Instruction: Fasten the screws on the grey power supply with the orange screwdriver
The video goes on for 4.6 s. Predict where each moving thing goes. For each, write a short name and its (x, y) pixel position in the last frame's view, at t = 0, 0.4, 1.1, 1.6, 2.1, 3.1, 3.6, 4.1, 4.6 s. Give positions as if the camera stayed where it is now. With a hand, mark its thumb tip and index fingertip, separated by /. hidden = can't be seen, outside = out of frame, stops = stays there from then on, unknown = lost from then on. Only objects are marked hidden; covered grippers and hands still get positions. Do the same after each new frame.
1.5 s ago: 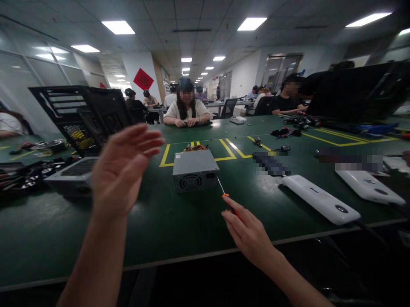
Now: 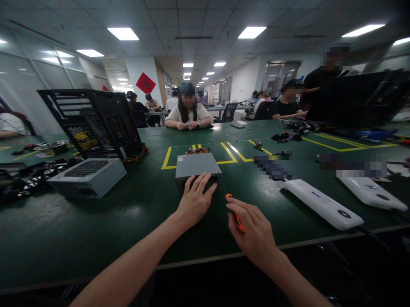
right hand: (232, 215)/(226, 207) (234, 217)/(228, 211) (236, 216)/(229, 209) (236, 213)/(229, 208) (235, 211)/(233, 205) (237, 213)/(233, 210) (238, 213)/(234, 210) (237, 214)/(234, 208) (240, 210)/(242, 206)

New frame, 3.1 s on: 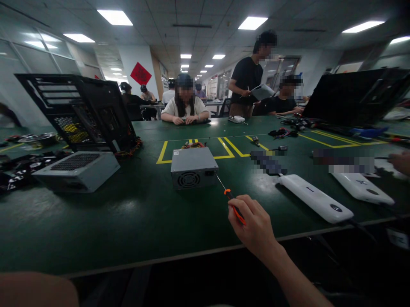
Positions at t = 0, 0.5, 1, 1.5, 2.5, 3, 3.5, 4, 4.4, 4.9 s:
orange and black screwdriver: (231, 198) (230, 199) (231, 199) (234, 197) (224, 194) stops
right hand: (232, 207)/(228, 205) (233, 208)/(229, 205) (232, 209)/(229, 203) (236, 204)/(238, 201) (227, 205)/(220, 203) (219, 207)/(217, 202) (224, 202)/(223, 195) (223, 202)/(220, 195) stops

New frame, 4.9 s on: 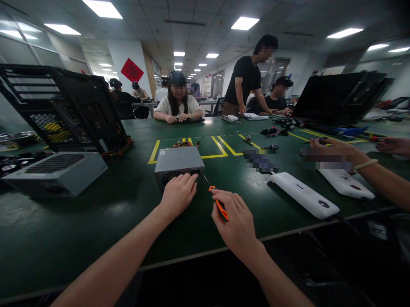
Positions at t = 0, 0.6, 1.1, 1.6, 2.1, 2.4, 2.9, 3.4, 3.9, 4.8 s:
left hand: (196, 184)/(198, 176) (198, 187)/(198, 174) (195, 190)/(197, 173) (195, 190)/(197, 173) (195, 190)/(196, 174) (195, 190)/(196, 173) (198, 190)/(202, 174) (197, 185)/(203, 174) (195, 177)/(197, 165) (197, 174)/(195, 166)

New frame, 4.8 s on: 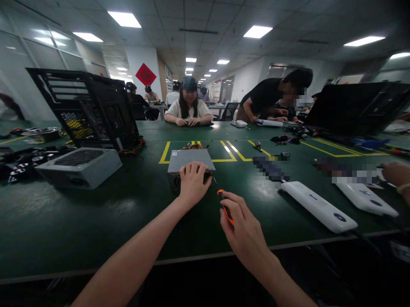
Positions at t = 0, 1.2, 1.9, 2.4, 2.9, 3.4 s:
right hand: (225, 210)/(221, 203) (229, 205)/(224, 195) (221, 208)/(214, 201) (216, 207)/(218, 202) (219, 210)/(220, 203) (217, 214)/(219, 208)

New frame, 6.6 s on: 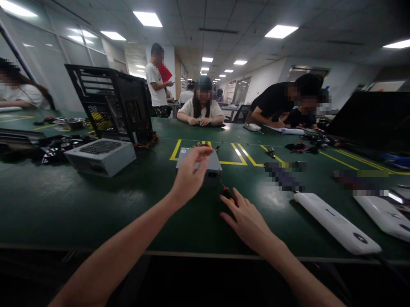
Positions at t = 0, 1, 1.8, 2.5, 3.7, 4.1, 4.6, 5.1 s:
orange and black screwdriver: (227, 193) (228, 204) (223, 206) (221, 202) (228, 190) (226, 193) (215, 202) (214, 203)
left hand: (209, 161)/(213, 153) (206, 177)/(210, 165) (206, 174)/(209, 165) (204, 174)/(209, 166) (205, 174)/(209, 165) (204, 173)/(210, 163) (208, 177)/(209, 184) (210, 179)/(215, 180)
right hand: (226, 212)/(224, 197) (229, 213)/(227, 205) (223, 213)/(220, 205) (221, 210)/(218, 202) (232, 196)/(231, 195) (229, 198)/(228, 198) (209, 209)/(213, 198) (207, 210)/(214, 200)

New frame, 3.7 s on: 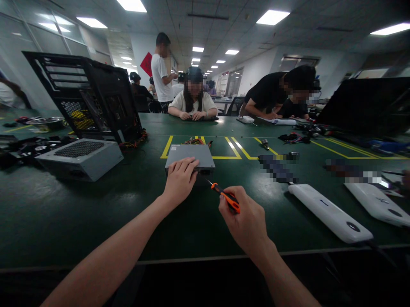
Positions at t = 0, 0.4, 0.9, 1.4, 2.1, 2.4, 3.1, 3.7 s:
orange and black screwdriver: (220, 190) (217, 193) (206, 204) (205, 204) (205, 205) (204, 205) (205, 205) (229, 197)
left hand: (196, 173)/(200, 163) (195, 171)/(200, 160) (198, 176)/(200, 183) (201, 177)/(206, 178) (201, 178)/(206, 178) (202, 179)/(206, 178) (201, 178)/(205, 177) (199, 174)/(205, 177)
right hand: (223, 196)/(223, 196) (221, 199)/(219, 199) (199, 213)/(204, 200) (198, 214)/(205, 201) (198, 215)/(200, 206) (201, 215)/(199, 209) (204, 214)/(200, 205) (226, 207)/(224, 197)

